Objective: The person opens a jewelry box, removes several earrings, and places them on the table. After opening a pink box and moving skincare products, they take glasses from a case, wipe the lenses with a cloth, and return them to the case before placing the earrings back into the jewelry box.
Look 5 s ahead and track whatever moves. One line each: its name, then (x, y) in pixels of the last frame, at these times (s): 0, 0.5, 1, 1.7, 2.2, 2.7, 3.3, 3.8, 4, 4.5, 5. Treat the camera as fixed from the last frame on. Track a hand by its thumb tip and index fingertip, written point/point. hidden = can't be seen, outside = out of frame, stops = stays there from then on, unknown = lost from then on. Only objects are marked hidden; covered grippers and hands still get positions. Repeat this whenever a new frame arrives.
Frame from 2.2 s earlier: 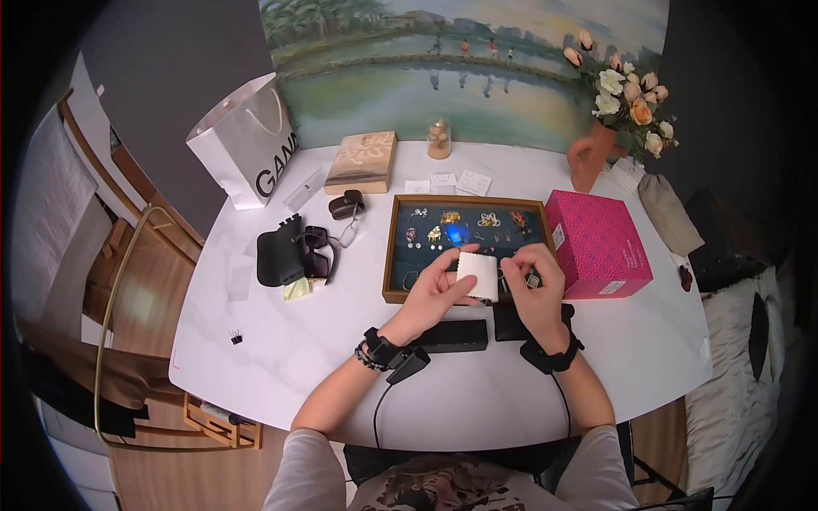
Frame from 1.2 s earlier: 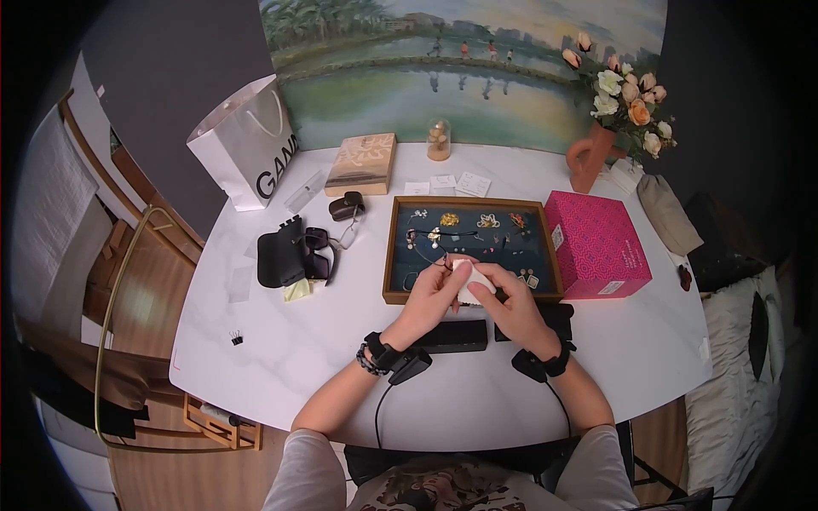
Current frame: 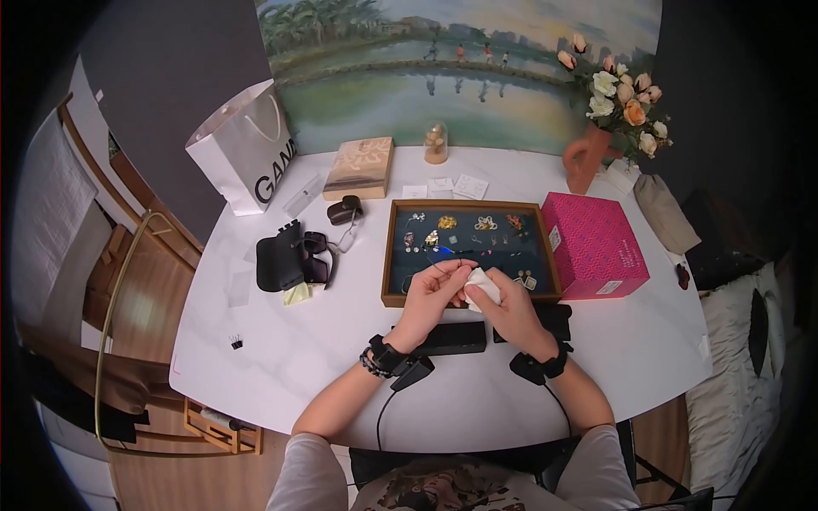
white cleaning cloth: (482, 289) (483, 284) (481, 289) (488, 244) (469, 240) (465, 253) (465, 245) (449, 242) (453, 232) (453, 248) (432, 237)
thin black-framed eyeglasses: (458, 261) (460, 263) (455, 263) (456, 232) (461, 224) (470, 225) (461, 225) (453, 238) (464, 235) (467, 239) (456, 242)
left hand: (464, 270)/(474, 264) (466, 271)/(476, 265) (423, 241)/(447, 246) (440, 232)/(451, 224) (466, 249)/(463, 221) (465, 255)/(465, 221) (472, 251)/(483, 243) (442, 234)/(454, 233) (456, 243)/(462, 241) (458, 247)/(466, 247) (440, 238)/(444, 230)
right hand: (473, 289)/(476, 285) (474, 286)/(479, 289) (473, 288)/(479, 288) (491, 234)/(488, 228) (478, 237)/(472, 235) (468, 247)/(462, 244) (473, 246)/(466, 248) (467, 250)/(464, 265) (478, 243)/(472, 253) (486, 246)/(480, 236) (472, 251)/(474, 239)

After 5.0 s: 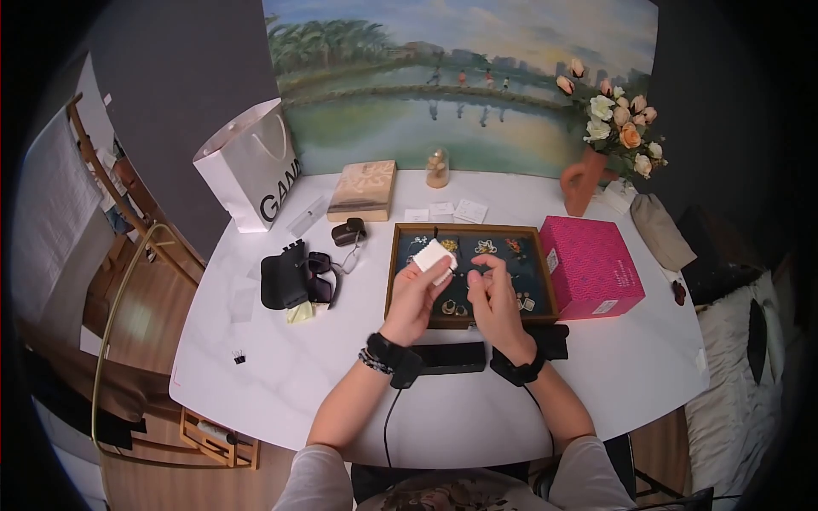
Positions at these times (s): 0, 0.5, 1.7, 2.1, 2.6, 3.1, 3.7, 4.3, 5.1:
white cleaning cloth: (435, 261) (423, 256) (419, 253) (437, 257) (462, 265) (464, 269) (491, 281) (490, 306) (500, 326)
thin black-framed eyeglasses: (458, 266) (450, 272) (436, 274) (462, 269) (487, 266) (499, 246) (518, 247) (499, 259) (512, 264)
left hand: (442, 261)/(446, 254) (425, 246)/(437, 246) (420, 245)/(433, 242) (440, 253)/(455, 253) (453, 265)/(463, 265) (460, 267)/(450, 244) (489, 281)/(491, 279) (479, 298)/(486, 291) (491, 320)/(499, 311)
right hand: (473, 275)/(475, 263) (454, 291)/(467, 303) (455, 295)/(455, 283) (463, 286)/(463, 285) (496, 255)/(482, 260) (516, 246)/(503, 242) (531, 238)/(523, 232) (501, 252)/(497, 246) (518, 248)/(506, 252)

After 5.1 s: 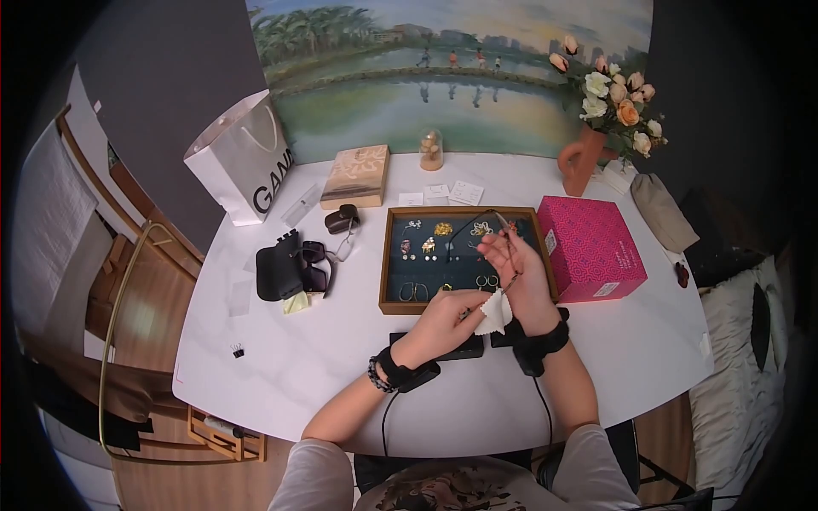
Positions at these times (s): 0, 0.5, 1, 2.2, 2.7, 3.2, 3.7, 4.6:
white cleaning cloth: (495, 312) (492, 306) (497, 313) (441, 253) (448, 254) (436, 257) (427, 256) (442, 254)
thin black-framed eyeglasses: (506, 247) (509, 243) (536, 235) (522, 237) (484, 267) (464, 275) (462, 269) (484, 257)
left hand: (485, 307)/(494, 296) (485, 297)/(485, 292) (490, 306)/(491, 301) (434, 255)/(433, 256) (432, 249)/(444, 253) (430, 248)/(440, 250) (420, 247)/(438, 244) (438, 259)/(450, 266)
right hand: (512, 230)/(499, 235) (513, 229)/(499, 232) (548, 220)/(536, 216) (532, 221)/(518, 226) (488, 247)/(474, 260) (469, 257)/(461, 277) (471, 254)/(459, 270) (494, 240)/(477, 251)

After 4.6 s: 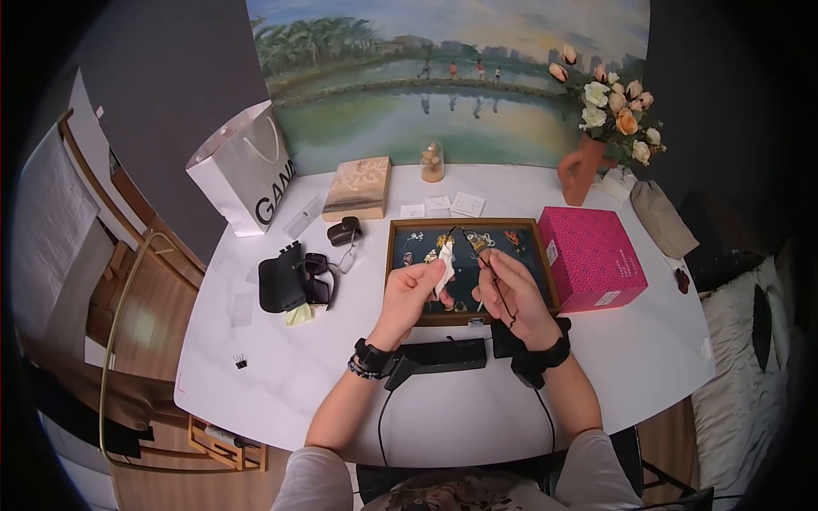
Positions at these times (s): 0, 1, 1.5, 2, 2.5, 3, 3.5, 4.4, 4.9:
white cleaning cloth: (445, 267) (442, 256) (434, 259) (401, 249) (427, 255) (414, 251) (441, 262) (437, 270) (436, 273)
thin black-framed eyeglasses: (487, 270) (460, 271) (449, 271) (427, 272) (441, 261) (440, 238) (443, 232) (432, 239) (427, 244)
left hand: (441, 272)/(453, 279) (425, 254)/(446, 248) (438, 262)/(448, 255) (397, 244)/(415, 242) (431, 258)/(445, 252) (408, 247)/(423, 242) (419, 257)/(455, 251) (430, 258)/(450, 254) (429, 258)/(452, 262)
right hand: (496, 253)/(479, 264) (469, 271)/(457, 274) (457, 280)/(451, 280) (445, 294)/(441, 314) (461, 278)/(453, 305) (458, 285)/(451, 289) (460, 279)/(454, 285) (453, 284)/(452, 292) (448, 289)/(453, 301)

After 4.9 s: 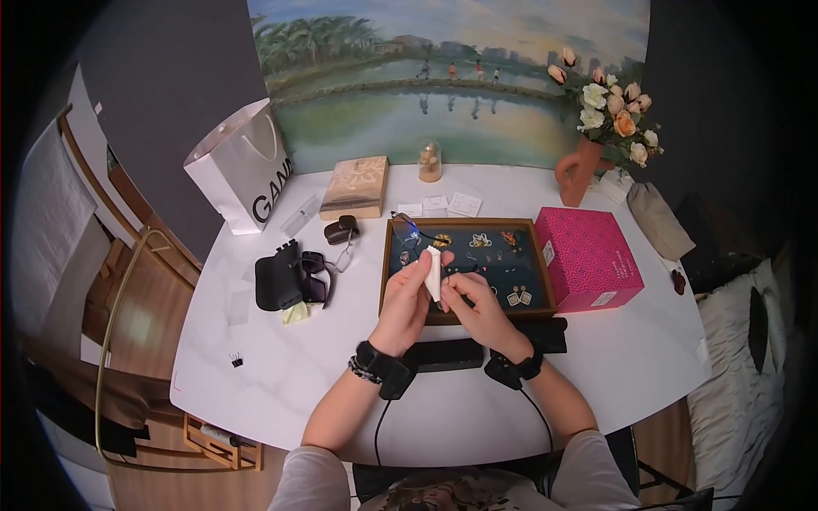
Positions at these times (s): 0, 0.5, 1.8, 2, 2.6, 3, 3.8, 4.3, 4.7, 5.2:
white cleaning cloth: (433, 272) (430, 272) (410, 284) stops
thin black-framed eyeglasses: (424, 243) (422, 246) (430, 242) (429, 245) (421, 248) (437, 263) (450, 286) (448, 287) (458, 280) (427, 357)
left hand: (426, 257)/(450, 261) (421, 258)/(447, 260) (386, 239)/(375, 216) (398, 242)/(412, 228) (401, 242)/(413, 235) (426, 259)/(434, 246) (441, 366)/(456, 344) (443, 367)/(461, 347) (418, 338)/(416, 332) (409, 322)/(411, 321)
right hand: (445, 288)/(450, 300) (442, 291)/(445, 302) (470, 268)/(458, 282) (465, 270)/(455, 281) (455, 276)/(451, 265) (455, 274)/(468, 240) (468, 275)/(464, 276) (465, 280)/(461, 279) (482, 280)/(474, 267) (454, 357)/(451, 346)

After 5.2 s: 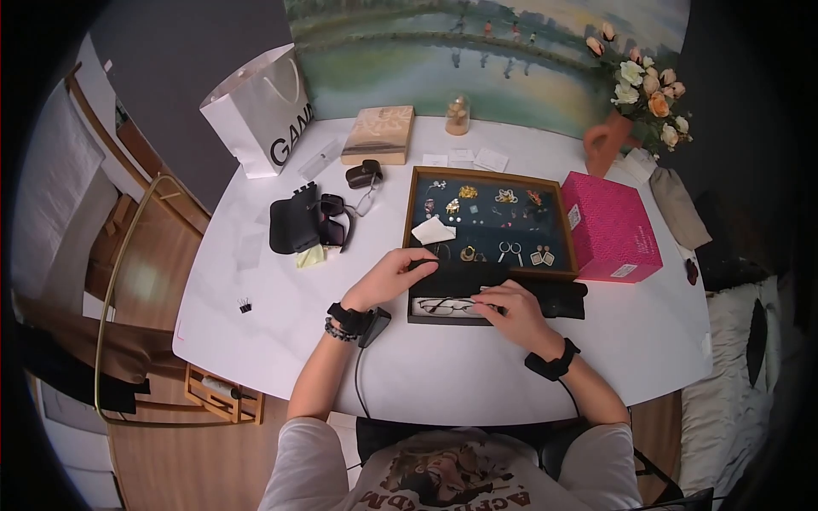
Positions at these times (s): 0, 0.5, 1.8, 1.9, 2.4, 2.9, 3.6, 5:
white cleaning cloth: (433, 231) (433, 231) (430, 231) (428, 230) (441, 238) (453, 229) (494, 209) (490, 210)
black rectangular glasses case: (454, 304) (452, 299) (467, 293) stops
clear-framed eyeglasses: (364, 201) (364, 201) (364, 201) (364, 201) (369, 194) (391, 200) (472, 213) (489, 234)
small dark brown case: (363, 174) (363, 174) (363, 174) (363, 174) (363, 174) (396, 194) (388, 217) (388, 217)
left hand: (436, 268)/(436, 268) (437, 283)/(446, 276) (444, 294)/(447, 288) (440, 289)/(443, 286) (374, 193)/(367, 176) (390, 205)/(399, 204) (478, 197)/(488, 199) (486, 213)/(502, 212)
right hand: (478, 309)/(476, 297) (496, 283)/(498, 275) (441, 259)/(435, 243) (441, 259)/(438, 241) (450, 245)/(458, 237) (460, 236)/(464, 229) (508, 198)/(502, 189) (492, 213)/(494, 219)

